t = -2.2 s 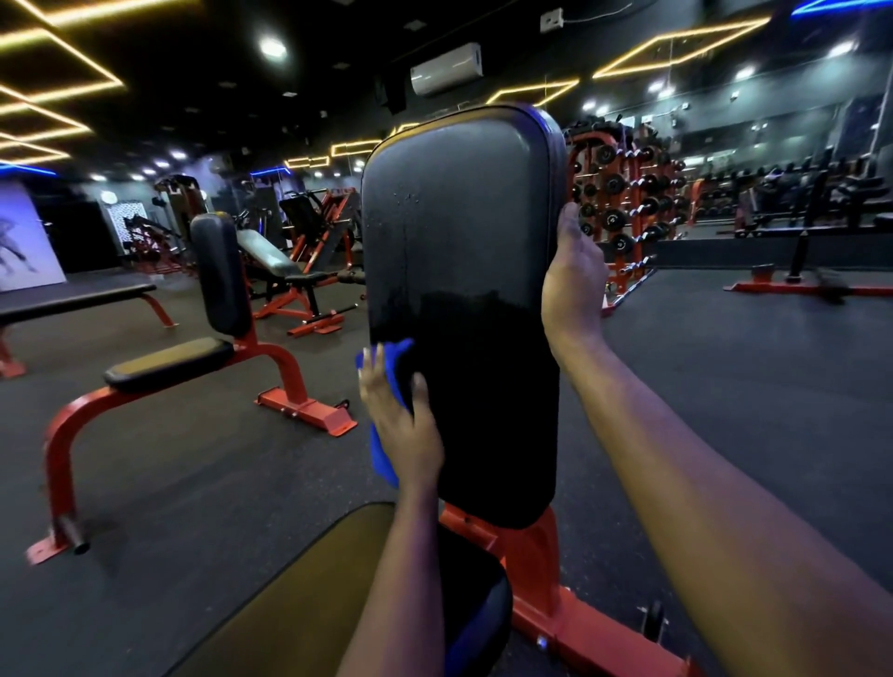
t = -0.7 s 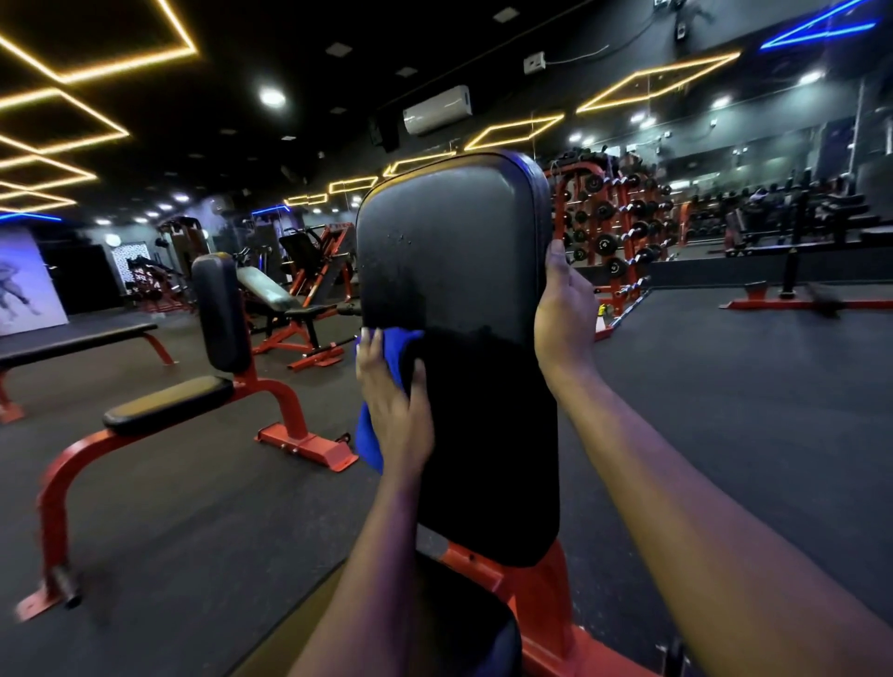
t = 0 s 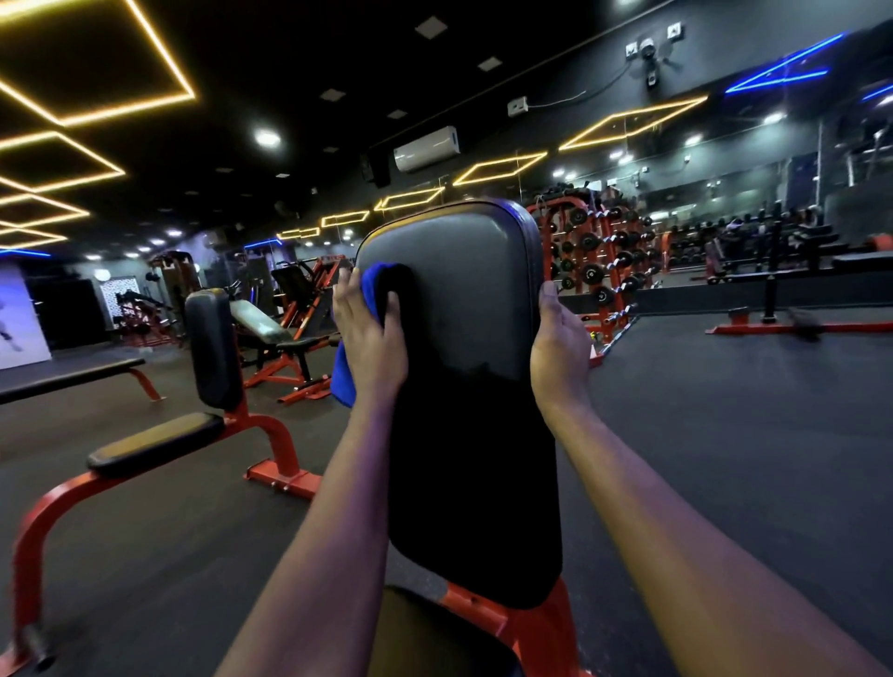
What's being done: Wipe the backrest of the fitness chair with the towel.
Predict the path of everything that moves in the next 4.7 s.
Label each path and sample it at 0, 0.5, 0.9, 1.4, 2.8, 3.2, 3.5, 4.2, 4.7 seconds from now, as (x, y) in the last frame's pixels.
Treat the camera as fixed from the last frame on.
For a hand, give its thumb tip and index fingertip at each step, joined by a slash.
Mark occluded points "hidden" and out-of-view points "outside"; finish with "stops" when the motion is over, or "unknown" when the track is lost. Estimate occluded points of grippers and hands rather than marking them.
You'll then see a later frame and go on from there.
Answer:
blue towel: (363, 332) (394, 367) (413, 360) (443, 394) (449, 311) (456, 264) (458, 276) (424, 279) (395, 278)
left hand: (390, 296)/(359, 272) (441, 327)/(399, 290) (454, 329)/(405, 288) (493, 357)/(450, 320) (514, 289)/(504, 236) (490, 285)/(512, 225) (503, 309)/(531, 250) (490, 277)/(487, 224) (441, 269)/(435, 224)
right hand: (551, 278)/(513, 319) (544, 277)/(519, 290) (548, 285)/(531, 288) (541, 289)/(518, 307) (558, 291)/(530, 294) (553, 299)/(519, 313) (553, 300)/(520, 308) (553, 298)/(520, 319) (557, 297)/(525, 308)

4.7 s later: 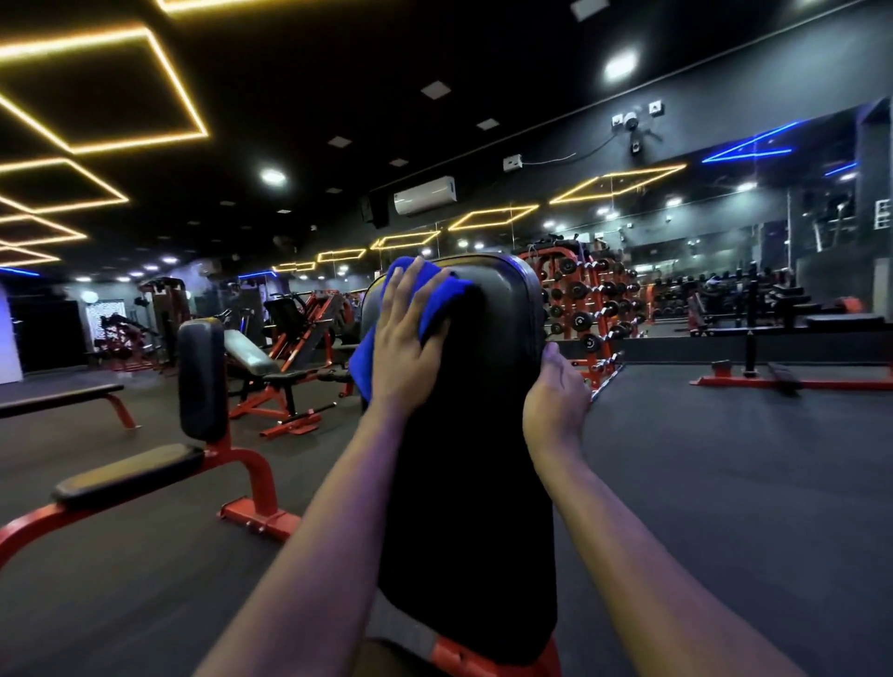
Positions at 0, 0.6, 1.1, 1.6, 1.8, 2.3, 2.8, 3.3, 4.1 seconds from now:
blue towel: (405, 321) (366, 375) (459, 302) (380, 301) (481, 264) (488, 259) (468, 258) (412, 272) (368, 338)
left hand: (449, 315)/(446, 274) (387, 335)/(366, 310) (513, 298)/(501, 243) (408, 267)/(396, 242) (546, 264)/(540, 242) (554, 252)/(554, 248) (519, 245)/(520, 239) (444, 256)/(443, 252) (355, 301)/(359, 307)
right hand: (557, 347)/(525, 355) (557, 346)/(521, 369) (553, 349)/(525, 358) (556, 345)/(526, 373) (553, 346)/(526, 361) (554, 345)/(525, 377) (554, 344)/(526, 380) (556, 345)/(523, 374) (559, 346)/(523, 366)

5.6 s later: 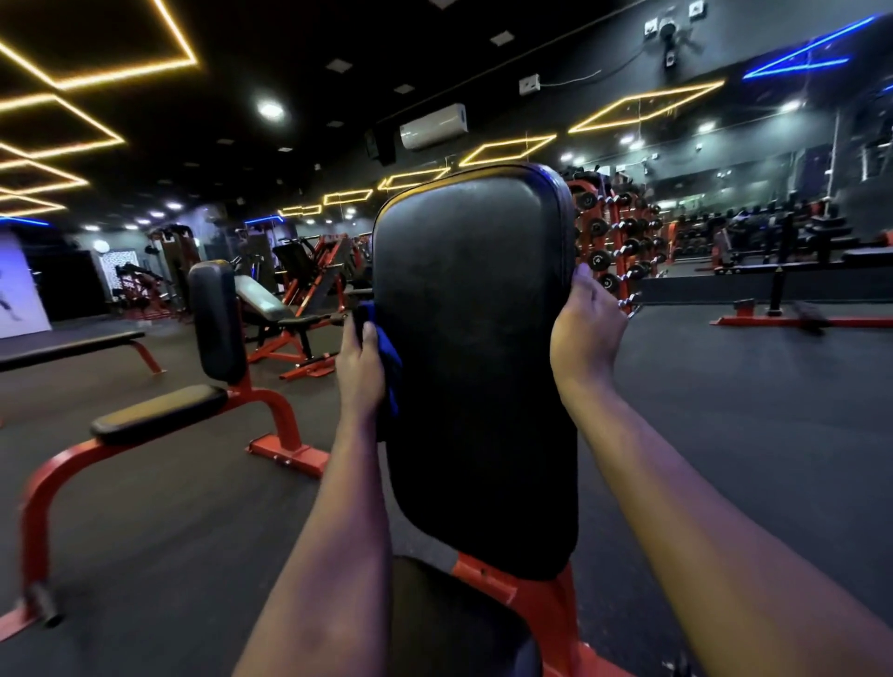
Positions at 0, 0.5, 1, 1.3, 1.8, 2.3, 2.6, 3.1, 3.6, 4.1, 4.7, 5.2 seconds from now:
blue towel: (380, 366) (382, 378) (330, 473) (310, 521) (324, 533) (273, 453) (361, 382) (367, 375) (381, 452) (376, 473) (460, 492) (593, 91)
left hand: (368, 328)/(360, 312) (374, 343)/(363, 322) (310, 401)/(321, 393) (279, 434)/(296, 422) (266, 462)/(280, 476) (284, 442)/(252, 452) (355, 359)/(344, 346) (368, 374)/(356, 353) (375, 447)/(372, 419) (367, 478)/(356, 446) (387, 454)/(396, 463) (349, 314)/(350, 316)
right hand: (586, 268)/(554, 307) (586, 270)/(558, 310) (442, 372)/(436, 376) (333, 471)/(364, 455) (332, 458)/(347, 429) (553, 340)/(566, 333) (575, 310)/(560, 324) (583, 323)/(549, 370) (584, 327)/(570, 348) (587, 335)/(591, 348) (482, 444)/(476, 451) (577, 134)/(599, 58)

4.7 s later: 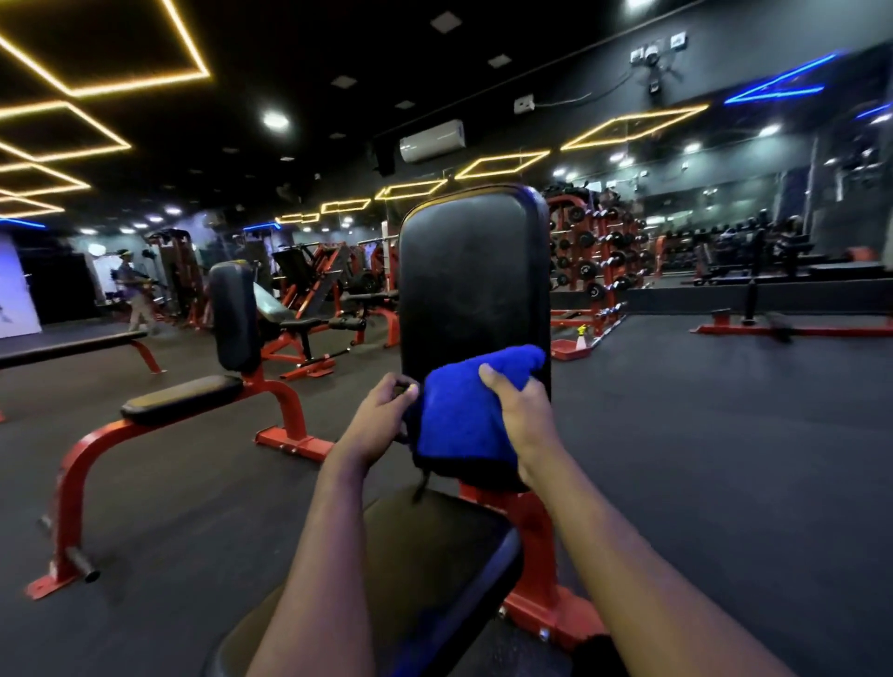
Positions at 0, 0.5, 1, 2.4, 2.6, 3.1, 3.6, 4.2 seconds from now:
blue towel: (467, 408) (556, 145) (537, 212) (537, 253) (548, 313) (538, 344) (528, 365) (523, 398)
left hand: (415, 386)/(422, 392) (382, 294)/(380, 298) (420, 206)/(430, 196) (399, 310)/(404, 308) (400, 309)/(401, 305) (395, 327)/(407, 327) (397, 334)/(403, 326) (400, 355)/(406, 350)
right hand: (483, 370)/(479, 377) (546, 172)/(560, 125) (531, 240)/(537, 213) (538, 259)/(563, 216) (536, 346)/(548, 299) (536, 291)/(549, 299) (530, 323)/(556, 296) (521, 370)/(549, 340)

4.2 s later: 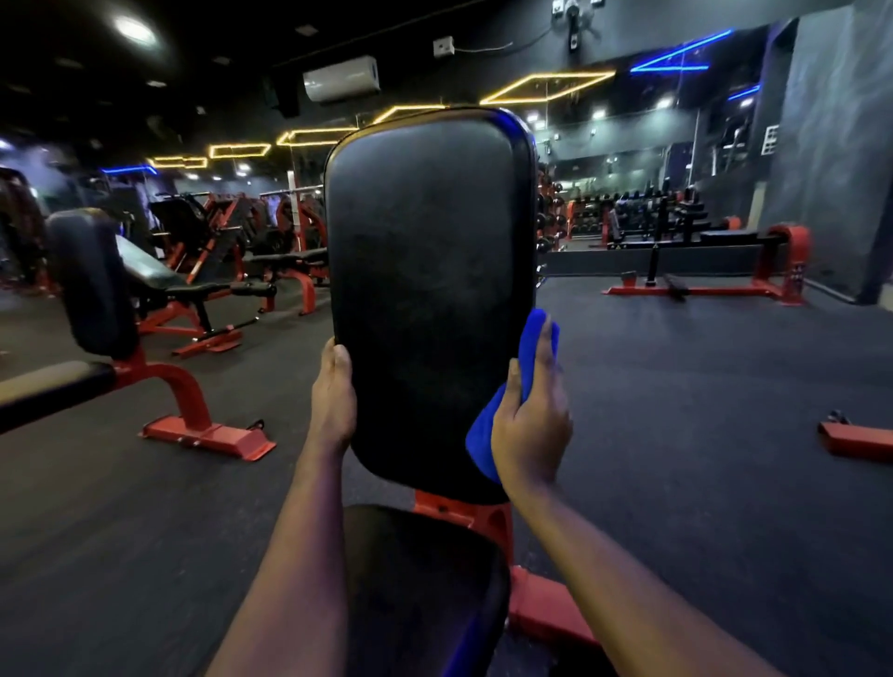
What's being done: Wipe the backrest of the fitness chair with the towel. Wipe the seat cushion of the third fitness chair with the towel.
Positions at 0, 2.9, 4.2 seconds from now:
blue towel: (516, 398) (458, 501) outside
left hand: (340, 342)/(346, 332) (441, 491)/(407, 486) outside
right hand: (513, 361)/(547, 321) (546, 336)/(531, 339) outside

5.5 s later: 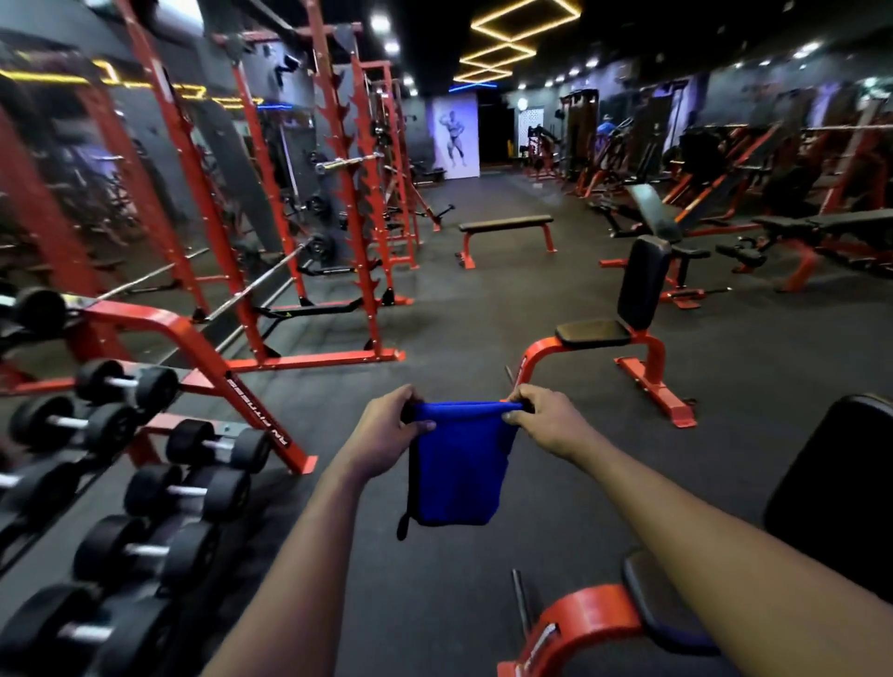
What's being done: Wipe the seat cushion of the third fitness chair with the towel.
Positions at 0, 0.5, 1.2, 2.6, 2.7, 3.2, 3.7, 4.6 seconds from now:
blue towel: (459, 461) (418, 374) (489, 278) (592, 303) (585, 314) (575, 333) stops
left hand: (430, 425)/(421, 412) (399, 348)/(390, 340) (479, 258)/(474, 258) (554, 309)/(554, 311) (553, 318)/(553, 320) (549, 334)/(544, 341) stops
right hand: (507, 415)/(506, 414) (455, 344)/(454, 346) (503, 271)/(505, 270) (588, 294)/(593, 296) (577, 306)/(583, 308) (565, 330)/(568, 322) (561, 329)/(562, 322) (560, 328)/(560, 321)

